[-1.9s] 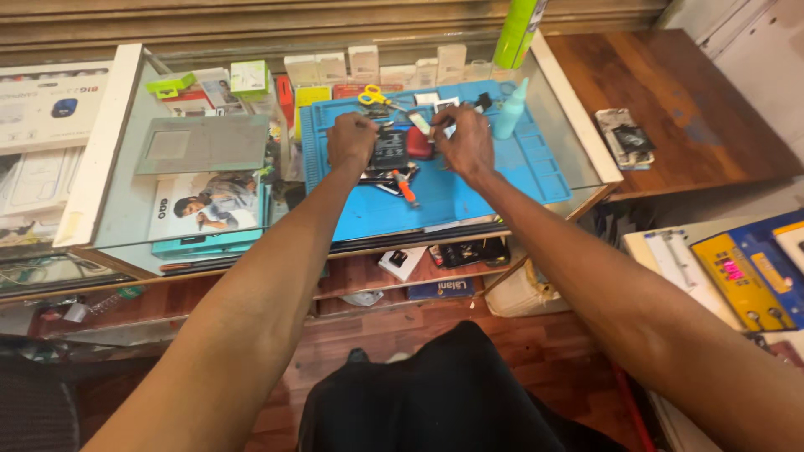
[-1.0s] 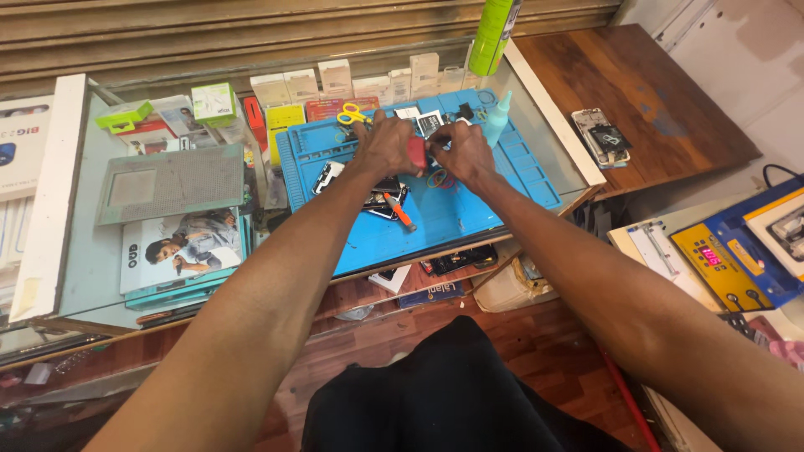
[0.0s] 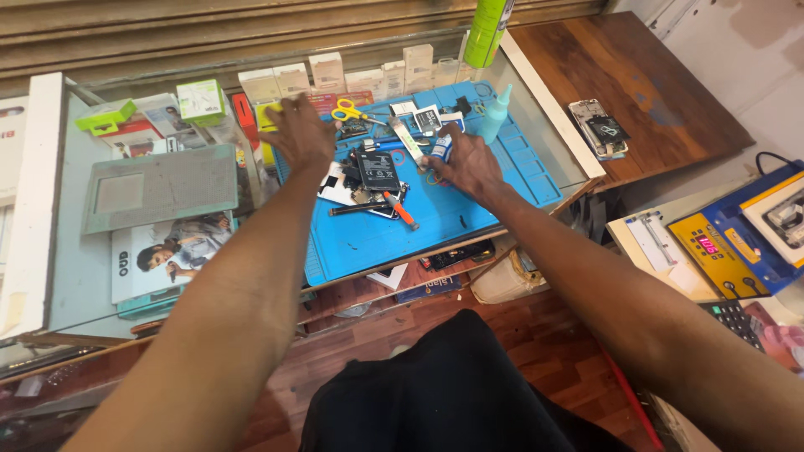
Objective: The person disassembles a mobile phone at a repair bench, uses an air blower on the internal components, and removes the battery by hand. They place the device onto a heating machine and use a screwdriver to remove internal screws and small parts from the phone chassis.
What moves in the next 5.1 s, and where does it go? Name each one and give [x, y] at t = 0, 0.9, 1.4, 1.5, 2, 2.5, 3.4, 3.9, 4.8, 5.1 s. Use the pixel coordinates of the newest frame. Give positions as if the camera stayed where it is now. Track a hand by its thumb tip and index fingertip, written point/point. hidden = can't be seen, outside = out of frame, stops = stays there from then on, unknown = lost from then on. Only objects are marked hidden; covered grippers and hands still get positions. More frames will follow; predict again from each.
white and blue glue tube: [441, 148] [491, 164] hidden hidden hidden hidden hidden [468, 153] stops
flat metal strip tool: [408, 141] [441, 161] [440, 157] [441, 154] [429, 149] hidden hidden hidden hidden hidden
left hand: [337, 127]/[310, 99] [425, 154]/[436, 150] [393, 141]/[400, 136] [381, 142]/[386, 137] [375, 148]/[381, 145] [384, 155]/[379, 151] [376, 157]/[372, 152] [350, 142]/[347, 136] [371, 142]/[369, 138] [372, 141]/[370, 138]
right hand: [426, 163]/[444, 136] [495, 190]/[500, 168] [452, 163]/[456, 146] [440, 167]/[449, 150] [437, 165]/[437, 148] [431, 175]/[429, 158] [415, 168]/[412, 162] [417, 161]/[412, 145] [403, 166]/[397, 160] [402, 167]/[397, 160]

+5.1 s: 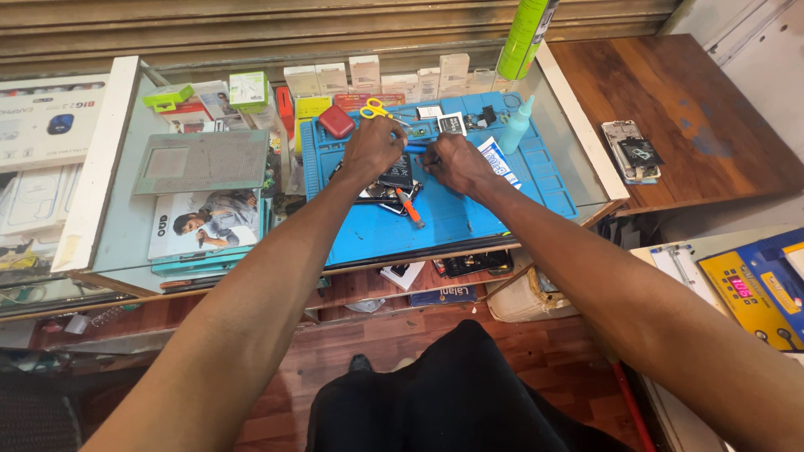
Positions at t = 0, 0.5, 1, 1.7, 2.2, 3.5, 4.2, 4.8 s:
left hand: [405, 142]/[403, 139] [407, 143]/[406, 140] [408, 148]/[405, 145] [404, 157]/[403, 153] [402, 159]/[403, 157] [391, 154]/[392, 148] [395, 158]/[395, 156] [397, 156]/[396, 153]
right hand: [430, 170]/[427, 164] [433, 170]/[431, 164] [430, 174]/[431, 173] [433, 172]/[429, 172] [427, 173]/[429, 171] [445, 152]/[438, 140] [426, 165]/[422, 152] [426, 165]/[422, 151]

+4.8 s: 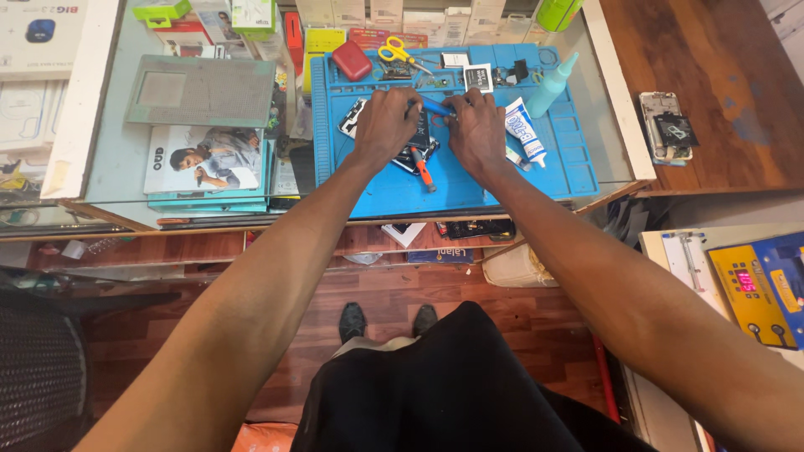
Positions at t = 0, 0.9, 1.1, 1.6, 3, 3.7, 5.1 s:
red earbud case: [352, 60] [352, 60] [352, 60] [352, 60] [352, 60] [364, 64] [414, 69]
blue pen-shaped tool: [435, 107] [437, 108] [437, 106] [457, 109] [457, 121] stops
black phone battery: [421, 131] [421, 131] [421, 131] [421, 131] [388, 129] [392, 139] [392, 139]
left hand: [417, 108]/[417, 104] [421, 107]/[420, 104] [419, 108]/[419, 105] [410, 107]/[413, 103] [351, 100]/[350, 98] [371, 87]/[354, 46] [408, 47]/[416, 59]
right hand: [448, 121]/[445, 105] [449, 123]/[447, 105] [449, 122]/[447, 106] [472, 125]/[477, 110] [392, 125]/[404, 108] [424, 102]/[424, 94] [407, 98]/[418, 52]

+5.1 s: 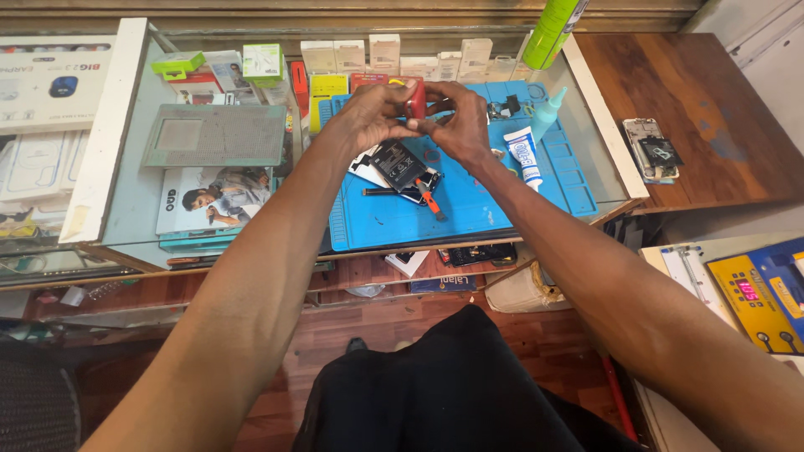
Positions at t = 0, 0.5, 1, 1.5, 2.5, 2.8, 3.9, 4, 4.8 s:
red earbud case: [416, 100] [403, 115] [365, 100] [365, 103] [399, 104] [399, 114] [401, 109] [402, 110] [407, 115]
left hand: [410, 82]/[417, 93] [398, 84]/[411, 96] [352, 81]/[373, 87] [359, 81]/[374, 90] [390, 80]/[406, 93] [405, 93]/[399, 87] [426, 112]/[420, 100] [427, 116]/[420, 102] [437, 127]/[423, 118]
right hand: [411, 126]/[419, 86] [420, 97]/[415, 84] [436, 140]/[424, 126] [413, 142]/[408, 133] [420, 113]/[413, 90] [433, 98]/[420, 88] [442, 106]/[435, 93] [431, 128]/[431, 98] [434, 125]/[434, 121]

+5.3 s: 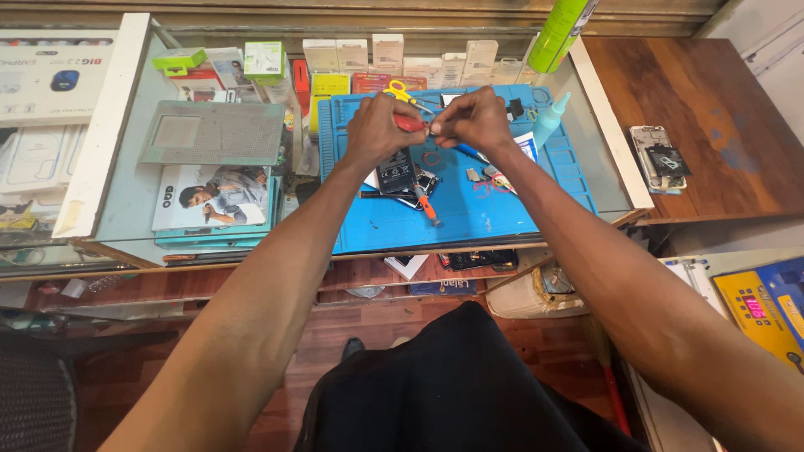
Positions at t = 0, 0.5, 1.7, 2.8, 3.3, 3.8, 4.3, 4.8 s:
red earbud case: [407, 122] [385, 117] [395, 125] [400, 123] [399, 130] [385, 115] [558, 181] [761, 340]
left hand: [426, 139]/[418, 123] [402, 131]/[395, 119] [398, 87]/[408, 97] [402, 89]/[409, 87] [402, 102]/[396, 97] [394, 111]/[383, 86] [565, 183]/[570, 162] [787, 351]/[795, 337]
right hand: [437, 127]/[438, 123] [457, 135]/[451, 130] [425, 110]/[420, 105] [410, 124]/[415, 120] [399, 135]/[409, 135] [489, 117]/[477, 134] [598, 214]/[586, 221] outside/[793, 389]

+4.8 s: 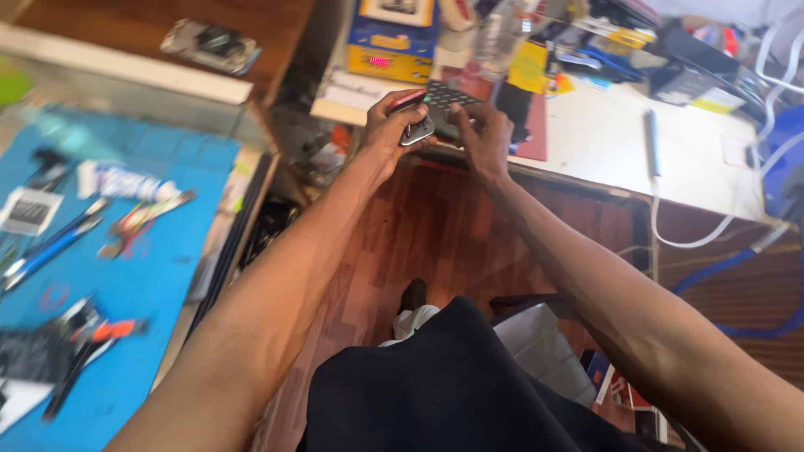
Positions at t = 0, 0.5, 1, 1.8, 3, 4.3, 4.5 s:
red earbud case: [412, 118] [540, 90] [548, 90] [538, 91] [307, 134] outside outside
left hand: [423, 110]/[419, 94] [542, 81]/[538, 64] [557, 74]/[560, 68] [552, 61]/[560, 67] [297, 115]/[311, 113] outside outside
right hand: [455, 109]/[455, 119] [560, 120]/[557, 119] [566, 106]/[567, 105] [549, 94]/[555, 84] [323, 122]/[313, 107] outside outside

